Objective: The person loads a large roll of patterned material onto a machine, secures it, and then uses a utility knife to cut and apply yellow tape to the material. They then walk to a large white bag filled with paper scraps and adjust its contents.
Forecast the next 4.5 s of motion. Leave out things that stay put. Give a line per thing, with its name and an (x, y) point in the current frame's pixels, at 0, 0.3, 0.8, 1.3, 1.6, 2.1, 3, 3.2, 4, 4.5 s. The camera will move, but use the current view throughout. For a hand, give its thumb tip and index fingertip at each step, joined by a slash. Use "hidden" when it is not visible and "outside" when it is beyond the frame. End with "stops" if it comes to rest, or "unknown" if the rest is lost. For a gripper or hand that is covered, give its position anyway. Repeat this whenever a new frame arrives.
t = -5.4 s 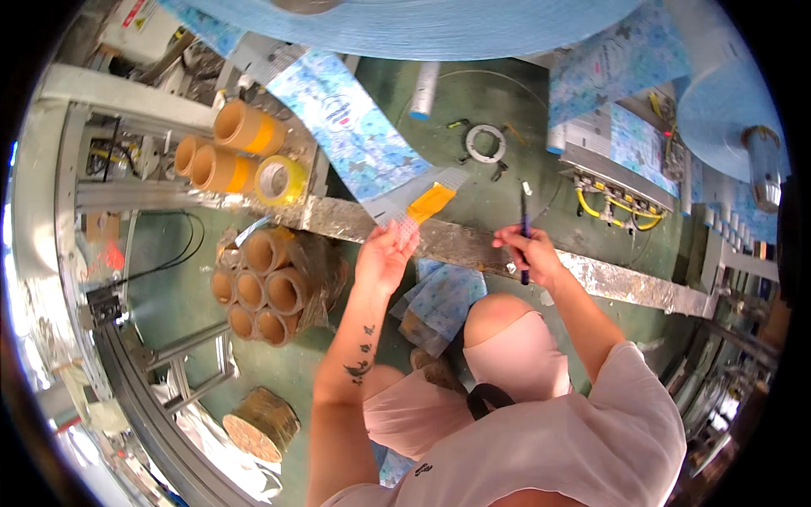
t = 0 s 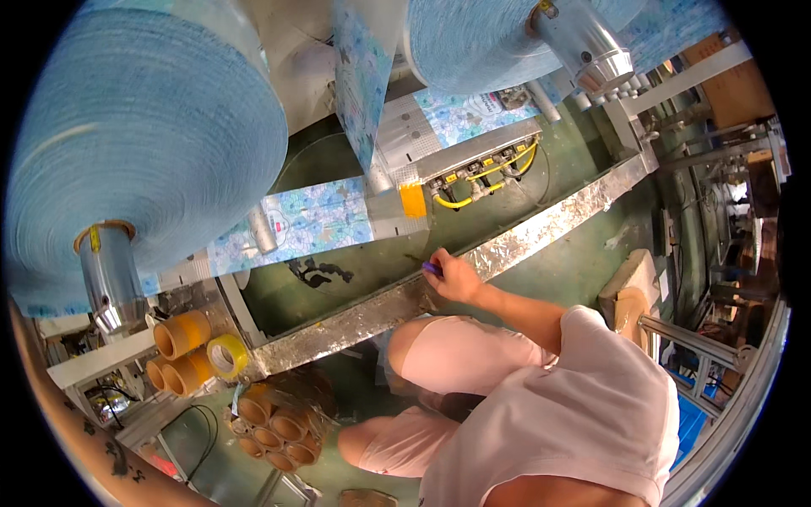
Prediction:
dark blue utility knife: (428, 266) (429, 275) (396, 351) (434, 344) (439, 341) (424, 305) (440, 355) (456, 355) (391, 414) (228, 496)
blue patterned offcut: (390, 365) (390, 365) (390, 365) (390, 365) (380, 365) (385, 348) outside hidden hidden hidden
right hand: (428, 273)/(435, 261) (431, 284)/(435, 278) (406, 353)/(401, 346) (435, 352)/(427, 346) (438, 350)/(432, 341) (429, 317)/(428, 311) (463, 359)/(474, 337) (479, 360)/(496, 335) (412, 416)/(433, 388) outside/(236, 487)

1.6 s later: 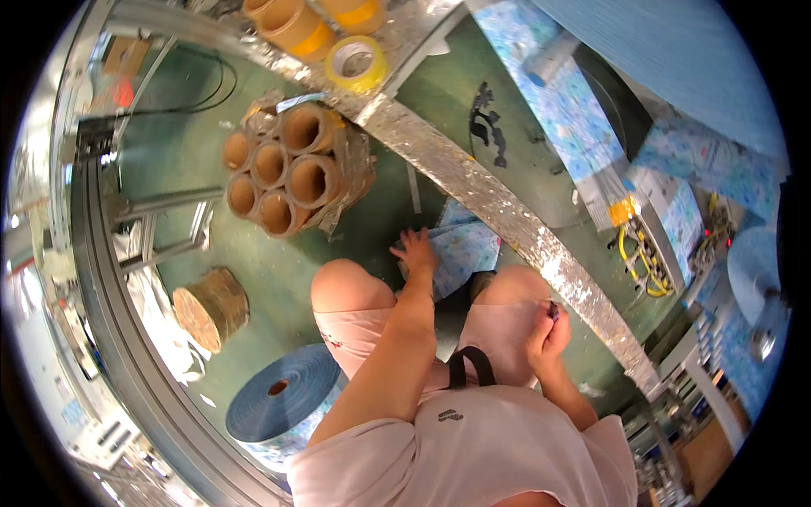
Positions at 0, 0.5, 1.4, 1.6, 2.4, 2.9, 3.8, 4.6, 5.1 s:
dark blue utility knife: (553, 311) (581, 280) (573, 330) (612, 352) (560, 341) (366, 237) hidden hidden hidden
blue patterned offcut: (459, 250) (459, 240) (158, 494) hidden hidden hidden hidden hidden hidden
left hand: (435, 258)/(422, 228) (472, 239)/(470, 234) (307, 349)/(266, 312) (273, 488)/(262, 468) outside/(257, 502) (149, 490)/(141, 467) (77, 435)/(84, 427) unknown
right hand: (544, 315)/(544, 302) (571, 290)/(566, 282) (583, 352)/(593, 347) (620, 373)/(625, 369) (576, 364)/(599, 358) (355, 341)/(504, 261) unknown

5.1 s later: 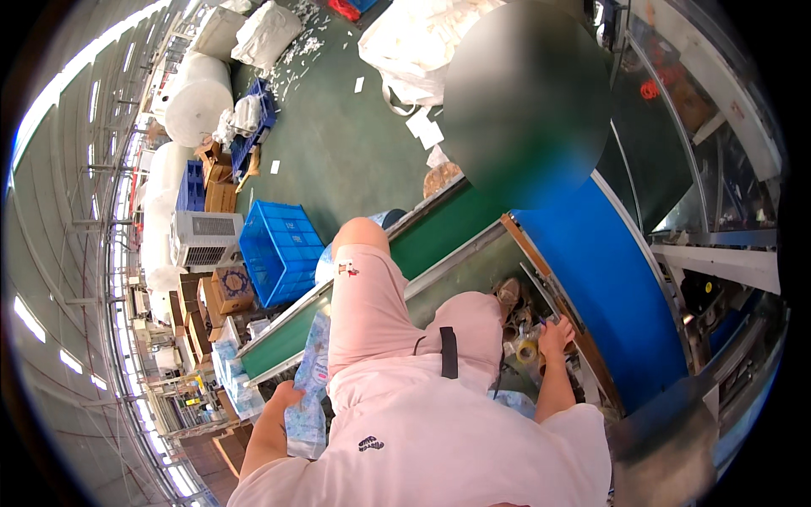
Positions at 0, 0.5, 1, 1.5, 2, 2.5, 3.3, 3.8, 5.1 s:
dark blue utility knife: (545, 324) (543, 335) (540, 347) (494, 175) (490, 136) (469, 64) (529, 44) (581, 56) outside
blue patterned offcut: (310, 380) (311, 300) (312, 180) (349, 155) (320, 184) (346, 153) outside outside outside
left hand: (306, 393)/(296, 389) (308, 306)/(300, 299) (310, 165)/(310, 166) (329, 166)/(327, 168) (320, 191)/(318, 194) (334, 169)/(330, 168) outside outside (507, 7)/(502, 8)
right hand: (545, 328)/(549, 327) (543, 321)/(546, 323) (540, 349)/(545, 350) (488, 173)/(493, 186) (484, 137)/(486, 148) (466, 68)/(469, 73) (526, 46)/(528, 45) (577, 54)/(575, 56) outside

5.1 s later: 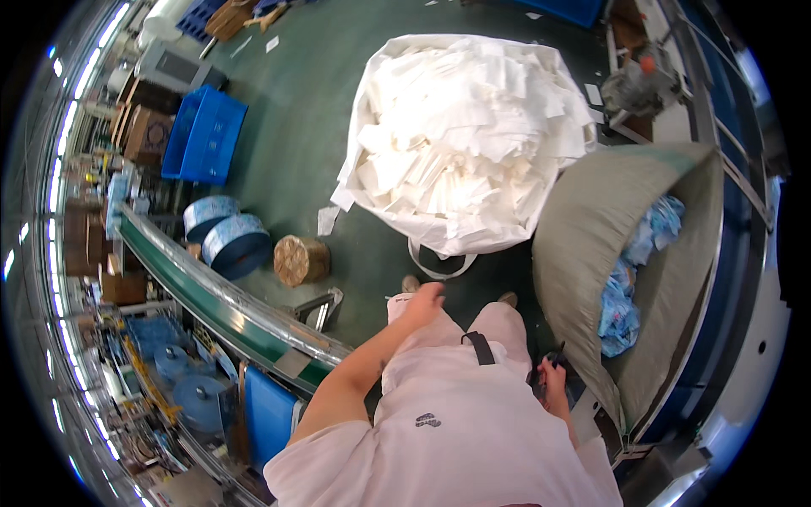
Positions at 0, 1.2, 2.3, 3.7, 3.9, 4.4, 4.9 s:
dark blue utility knife: (556, 356) (431, 188) (427, 81) (383, 42) (398, 59) (478, 113) hidden
large white bag of paper scraps: (466, 139) (466, 139) (461, 144) (452, 142) (452, 137) (452, 147) (446, 145)
left hand: (441, 299)/(441, 288) (325, 170)/(324, 170) (372, 90)/(370, 93) (350, 85)/(346, 87) (349, 83)/(345, 84) (395, 42)/(392, 39) (386, 43)/(386, 40)
right hand: (546, 359)/(541, 368) (421, 188)/(422, 191) (412, 83)/(438, 79) (386, 50)/(389, 46) (402, 64)/(403, 57) (473, 111)/(487, 112) (398, 110)/(405, 109)

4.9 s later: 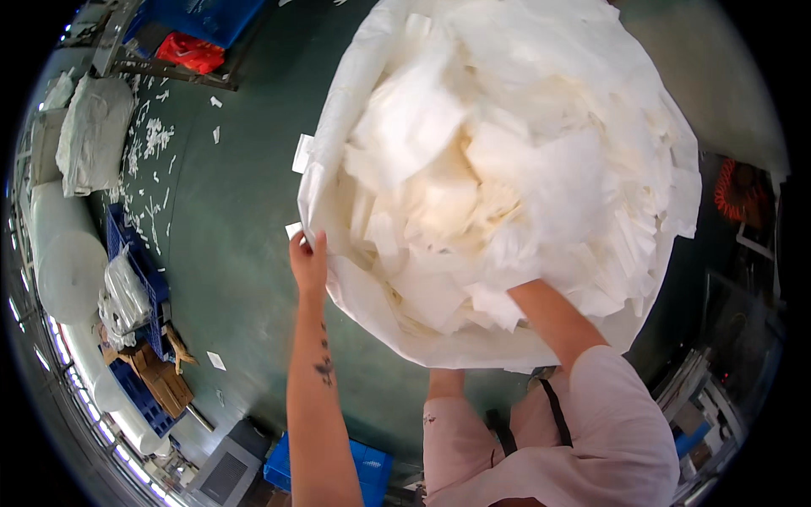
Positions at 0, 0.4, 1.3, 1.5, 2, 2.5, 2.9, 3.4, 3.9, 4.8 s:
dark blue utility knife: hidden hidden hidden hidden (556, 292) (584, 274) (610, 254) (598, 258) (645, 221) (704, 162)
large white bag of paper scraps: (501, 184) (509, 194) (489, 227) (498, 230) (515, 227) (508, 236) (556, 228) (542, 250) (532, 278) (571, 209)
left hand: (321, 233)/(307, 230) (447, 352)/(435, 340) (474, 379)/(464, 371) (467, 379)/(463, 374) (534, 357)/(542, 354) (526, 400)/(525, 399) (590, 367)/(590, 364) (626, 346)/(629, 346) (631, 361)/(632, 363) (672, 294)/(666, 276)
right hand: (481, 251)/(475, 237) (468, 320)/(460, 302) (463, 315)/(451, 302) (469, 324)/(458, 313) (554, 296)/(547, 272) (520, 320)/(513, 311) (615, 250)/(606, 238) (599, 264)/(590, 251) (574, 285)/(567, 279) (695, 167)/(699, 176)

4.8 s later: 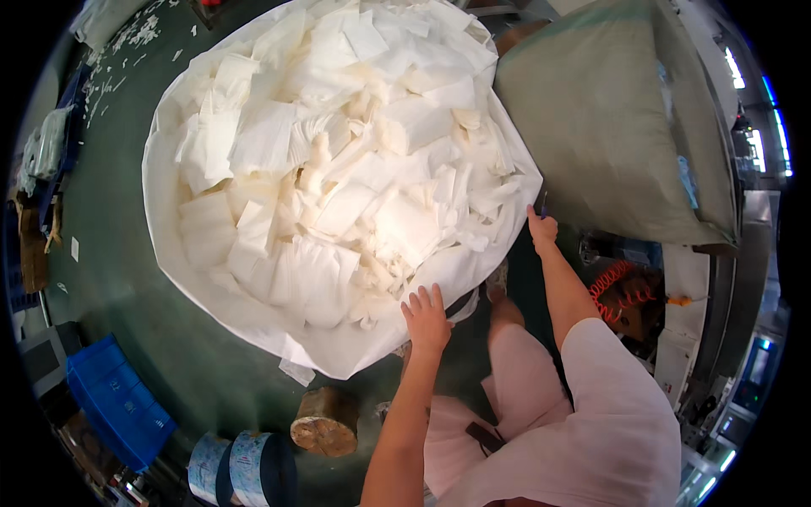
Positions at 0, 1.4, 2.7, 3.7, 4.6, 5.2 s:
dark blue utility knife: (544, 207) (538, 195) (557, 225) (289, 269) (138, 312) (168, 188)
large white bag of paper scraps: (340, 188) (343, 193) (337, 176) (358, 159) stops
left hand: (444, 321)/(435, 293) (494, 149)/(488, 122) (471, 314)/(461, 298) (160, 437)/(161, 428) (51, 181)/(56, 180) (152, 15)/(159, 17)
right hand: (528, 208)/(535, 222) (531, 198)/(540, 192) (553, 228)/(556, 223) (273, 275)/(284, 281) (136, 295)/(140, 303) (167, 183)/(177, 185)

